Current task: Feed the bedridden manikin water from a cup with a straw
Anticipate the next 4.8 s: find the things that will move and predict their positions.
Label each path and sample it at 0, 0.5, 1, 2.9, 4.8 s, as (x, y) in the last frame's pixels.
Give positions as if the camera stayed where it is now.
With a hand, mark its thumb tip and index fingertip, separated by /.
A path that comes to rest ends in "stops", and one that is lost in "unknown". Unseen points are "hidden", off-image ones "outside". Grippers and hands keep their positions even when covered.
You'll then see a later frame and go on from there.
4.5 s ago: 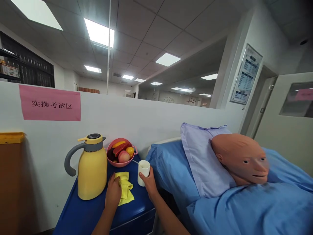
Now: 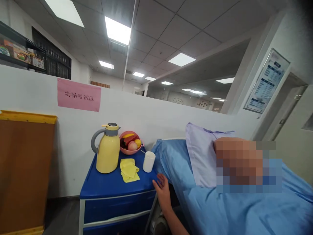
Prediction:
white cup with straw: (149, 162) (148, 161) (158, 205) outside hidden
yellow cloth: (129, 170) (129, 170) (129, 170) (134, 178) (130, 173)
right hand: (154, 180)/(160, 174) (143, 159)/(150, 157) (155, 200)/(159, 190) outside unknown

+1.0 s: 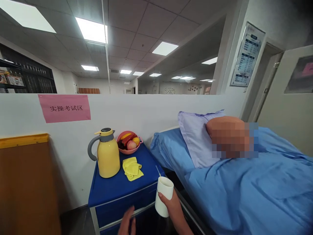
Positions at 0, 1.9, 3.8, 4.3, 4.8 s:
white cup with straw: (164, 196) outside hidden hidden outside
yellow cloth: (132, 168) (138, 176) (134, 172) stops
yellow thermos jug with grey handle: (108, 155) (108, 155) (108, 155) (111, 162) (116, 176)
left hand: (134, 217)/(134, 208) (139, 173)/(135, 170) (97, 150)/(90, 143) unknown
right hand: (161, 192)/(163, 182) outside unknown

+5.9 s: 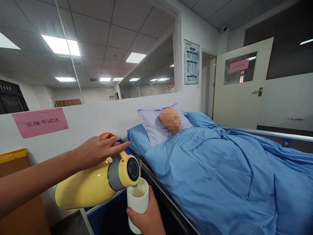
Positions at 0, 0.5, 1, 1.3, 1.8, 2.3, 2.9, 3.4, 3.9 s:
white cup with straw: (138, 204) (137, 205) (134, 207) (133, 207) (132, 208) (130, 211) stops
left hand: (107, 146)/(128, 143) (114, 149)/(126, 150) (116, 150)/(123, 154) (117, 152)/(124, 155) (120, 153)/(126, 159) (119, 156)/(127, 161) (120, 157)/(127, 163) (121, 158)/(126, 164) (122, 159)/(129, 164)
right hand: (130, 209)/(136, 188) (130, 210)/(136, 187) (127, 214)/(134, 187) (126, 216)/(132, 189) (125, 216)/(131, 191) (123, 219)/(129, 194) stops

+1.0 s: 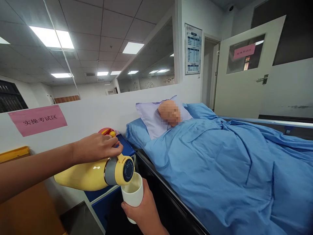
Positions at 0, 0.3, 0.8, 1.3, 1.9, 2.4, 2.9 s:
white cup with straw: (133, 197) (131, 198) (131, 199) (129, 201) stops
left hand: (112, 144)/(119, 148) (113, 146)/(120, 149) (116, 148)/(123, 153) (116, 150)/(124, 155) (117, 151)/(124, 157) (117, 152)/(123, 158) (119, 153)/(126, 158)
right hand: (126, 204)/(132, 179) (125, 206)/(131, 181) (124, 206)/(130, 183) (122, 209)/(127, 186) stops

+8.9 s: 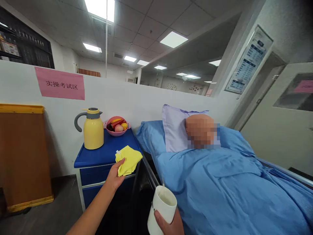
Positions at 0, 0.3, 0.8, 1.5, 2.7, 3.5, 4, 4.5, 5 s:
white cup with straw: (162, 211) (188, 203) (234, 175) (218, 157) (218, 159) stops
yellow cloth: (129, 160) (140, 165) (171, 163) (193, 154) stops
left hand: (126, 160)/(127, 156) (139, 165)/(138, 159) (168, 161)/(168, 157) (189, 150)/(191, 148) (186, 152)/(188, 150) (188, 154)/(188, 151) (188, 154)/(188, 152) (188, 154)/(188, 152) (191, 153)/(190, 150)
right hand: (155, 207)/(161, 195) (181, 197)/(186, 190) (226, 168)/(230, 166) (214, 153)/(214, 151) (217, 155)/(211, 152) (220, 154)/(212, 151) (218, 155)/(211, 152) (218, 156)/(210, 152) (218, 157)/(212, 153)

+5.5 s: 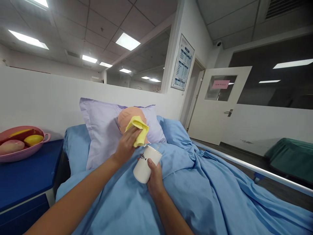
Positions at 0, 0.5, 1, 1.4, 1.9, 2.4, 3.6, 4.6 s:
white cup with straw: (147, 164) (148, 163) (147, 165) (147, 163) (148, 164) (139, 168) stops
yellow cloth: (138, 130) (138, 136) (138, 141) (131, 148) (135, 148) (109, 171) stops
left hand: (138, 139)/(140, 131) (142, 148)/(147, 145) (141, 147)/(149, 144) (131, 156)/(139, 153) (138, 154)/(144, 150) (107, 161)/(113, 156) (108, 162)/(114, 158) (107, 162)/(113, 158)
right hand: (148, 158)/(146, 154) (150, 156)/(147, 152) (150, 156)/(148, 149) (150, 156)/(147, 150) (149, 157)/(148, 151) (135, 166)/(135, 161) (135, 163)/(133, 158) (137, 161)/(134, 158)

